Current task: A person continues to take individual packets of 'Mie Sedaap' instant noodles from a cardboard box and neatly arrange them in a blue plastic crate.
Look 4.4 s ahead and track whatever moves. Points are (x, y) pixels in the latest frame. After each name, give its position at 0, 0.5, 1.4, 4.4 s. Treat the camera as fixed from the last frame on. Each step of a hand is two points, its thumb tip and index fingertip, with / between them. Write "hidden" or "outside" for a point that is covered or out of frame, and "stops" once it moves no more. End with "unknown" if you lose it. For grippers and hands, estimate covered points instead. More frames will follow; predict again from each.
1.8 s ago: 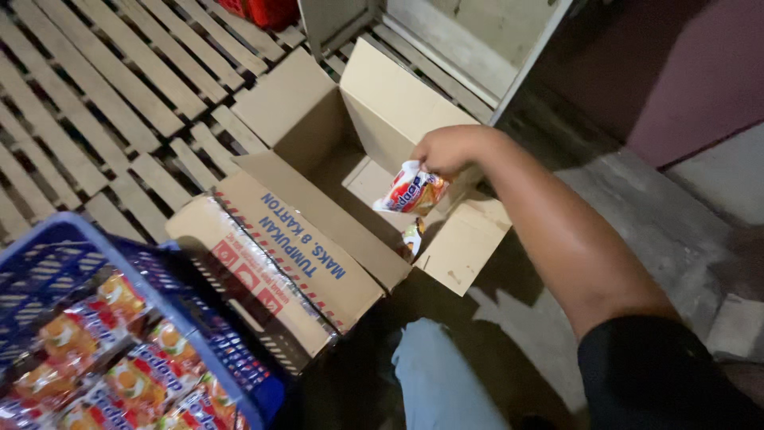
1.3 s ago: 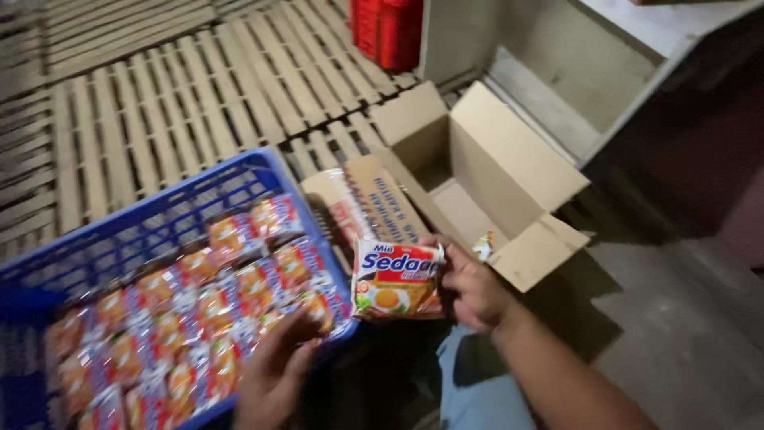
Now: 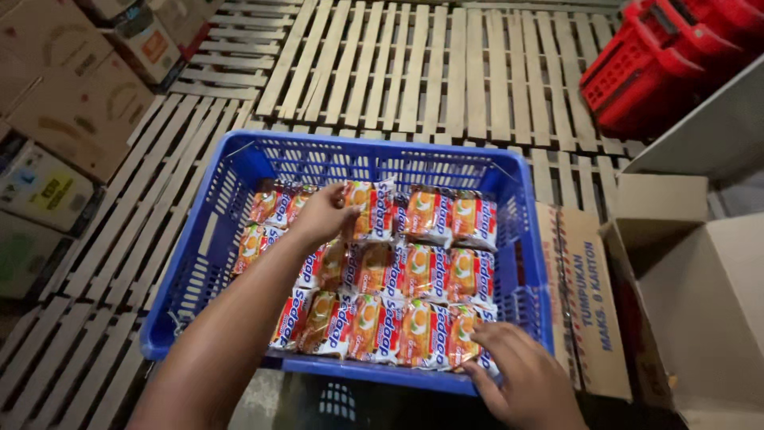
Mie Sedaap noodle packet: (368, 211) (381, 205) (392, 208) (389, 207)
left hand: (356, 216)/(345, 191) (376, 225)/(357, 184) (383, 239)/(376, 198) (436, 349)/(434, 346)
right hand: (468, 371)/(472, 343) (474, 370)/(478, 350) (487, 370)/(487, 354) (744, 424)/(691, 343)

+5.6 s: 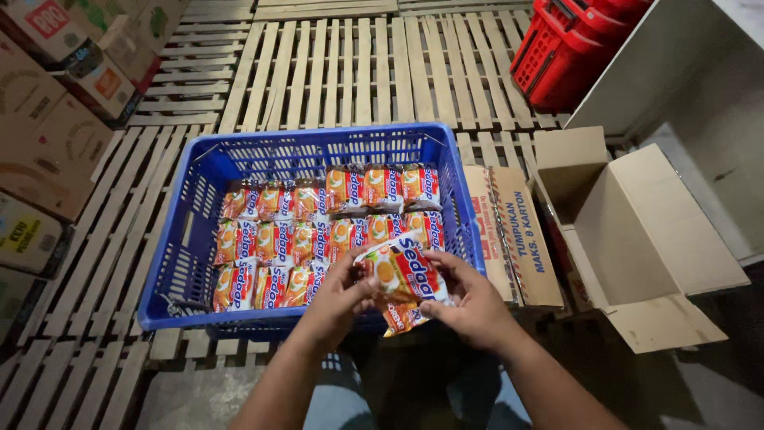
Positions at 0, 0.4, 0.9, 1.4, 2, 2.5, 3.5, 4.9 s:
Mie Sedaap noodle packet: (402, 279) (313, 223) (282, 190) (299, 189) (310, 190) (314, 185) hidden hidden
open plain cardboard box: (621, 239) (621, 239) (621, 239) (621, 239) (621, 239) (621, 239) (608, 238) (633, 227)
left hand: (380, 288)/(377, 252) (309, 238)/(295, 204) (269, 195)/(260, 181) (291, 197)/(281, 177) (311, 208)/(302, 176) (329, 197)/(324, 174) (537, 160)/(530, 158) (597, 146)/(592, 137)
right hand: (422, 314)/(426, 261) (412, 293)/(414, 256) (417, 293)/(423, 264) (420, 290)/(422, 267) (419, 289)/(421, 267) (414, 284)/(422, 272) (660, 319)/(657, 330) (715, 337)/(720, 338)

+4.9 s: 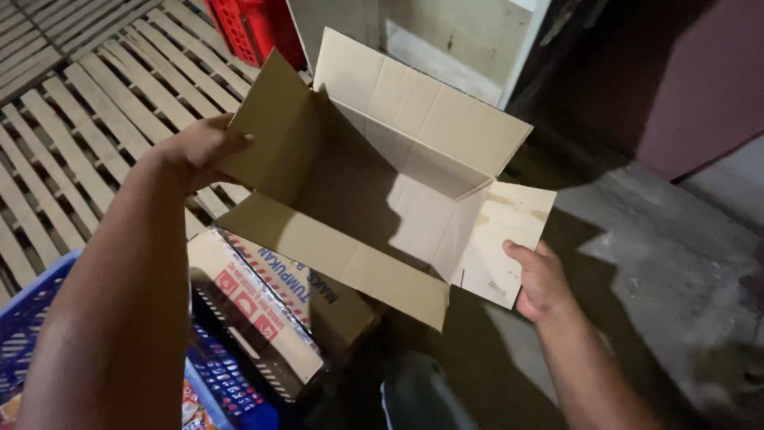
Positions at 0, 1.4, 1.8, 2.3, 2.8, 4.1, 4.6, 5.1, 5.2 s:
open plain cardboard box: (382, 191) (576, 340) (562, 366) (545, 372) (556, 377) (503, 387) stops
printed cardboard noodle carton: (275, 305) (275, 305) (275, 305) (275, 305) (275, 305) (267, 291) (266, 298) (274, 291) (274, 293)
left hand: (270, 152)/(269, 135) (494, 305)/(487, 297) (506, 345)/(504, 338) (510, 364)/(487, 356) (448, 298)/(461, 294) (267, 347)/(285, 321) (297, 341)/(279, 323) (288, 345)/(282, 354) (270, 343)/(257, 357)
right hand: (504, 246)/(510, 237) (693, 407)/(691, 408) outside outside (641, 420)/(641, 423) (344, 365)/(342, 312) (347, 336)/(363, 280) (327, 317)/(332, 274) (331, 311)/(336, 271)

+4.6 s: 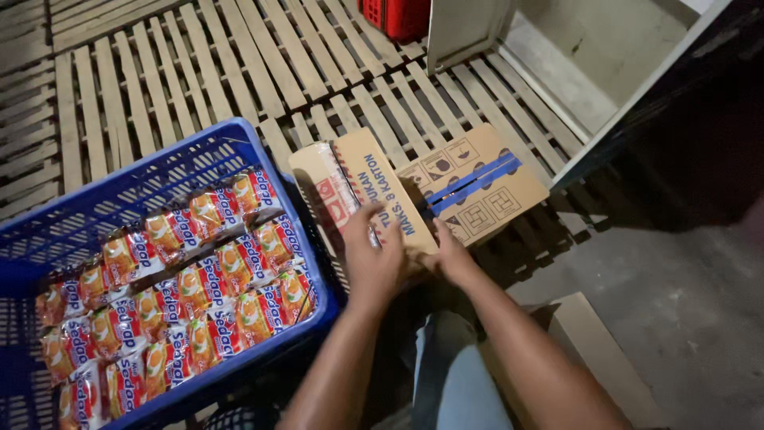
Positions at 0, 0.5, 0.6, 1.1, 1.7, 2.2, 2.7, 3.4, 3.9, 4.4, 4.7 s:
printed cardboard noodle carton: (361, 205) (363, 205) (362, 206) (397, 193) (409, 179) (427, 173) (413, 181) (413, 186) (413, 182) (422, 200) (420, 190)
left hand: (395, 230)/(384, 213) (370, 246)/(358, 255) (358, 237)/(339, 250) (409, 251)/(369, 242) (453, 270)/(444, 216) (436, 274)/(456, 235) (402, 268)/(380, 262) (379, 204)/(369, 201) (425, 251)/(400, 228) (436, 309)/(439, 303) (469, 261)/(457, 257)
right hand: (410, 265)/(434, 226) (401, 241)/(410, 212) (404, 238)/(414, 211) (444, 225)/(443, 194) (450, 283)/(458, 213) (519, 229)/(512, 204) (498, 212)/(521, 205) (464, 182)/(458, 182) (454, 203)/(458, 196) (484, 272)/(486, 253) (467, 258)/(472, 253)

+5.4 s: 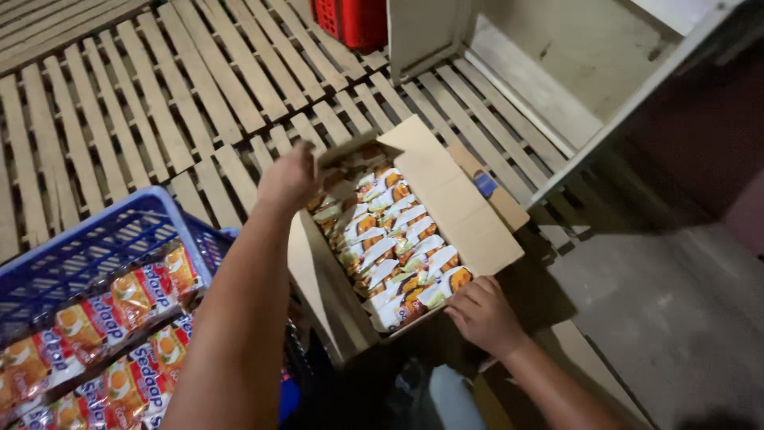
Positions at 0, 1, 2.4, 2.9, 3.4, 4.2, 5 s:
printed cardboard noodle carton: (392, 245) (391, 236) (361, 236) stops
Mie Sedaap noodle packet: hidden (363, 159) (342, 156) (337, 154) (275, 190) outside outside
left hand: (321, 173)/(316, 159) (332, 198)/(328, 174) unknown
right hand: (445, 315)/(450, 312) (445, 318)/(448, 312) (357, 166)/(356, 159) (346, 152)/(354, 152) (328, 173)/(327, 175) (177, 392)/(176, 395) (206, 401)/(202, 369)

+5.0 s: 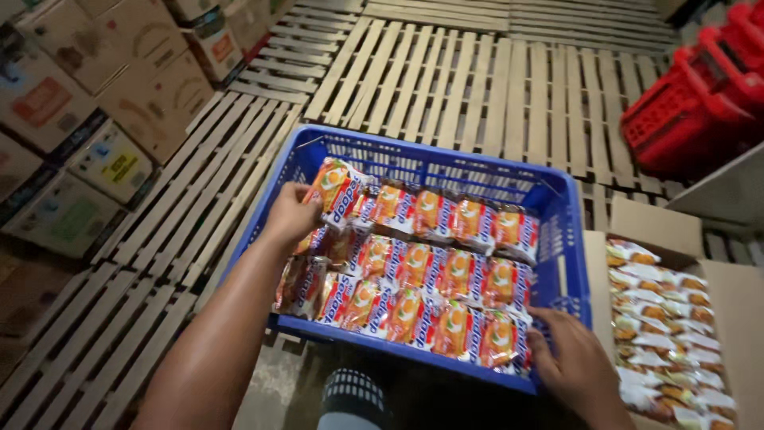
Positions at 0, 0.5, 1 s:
Mie Sedaap noodle packet: (339, 191) (355, 197) (360, 196)
left hand: (320, 206)/(316, 201) (347, 205)/(337, 202) (357, 221)/(348, 184)

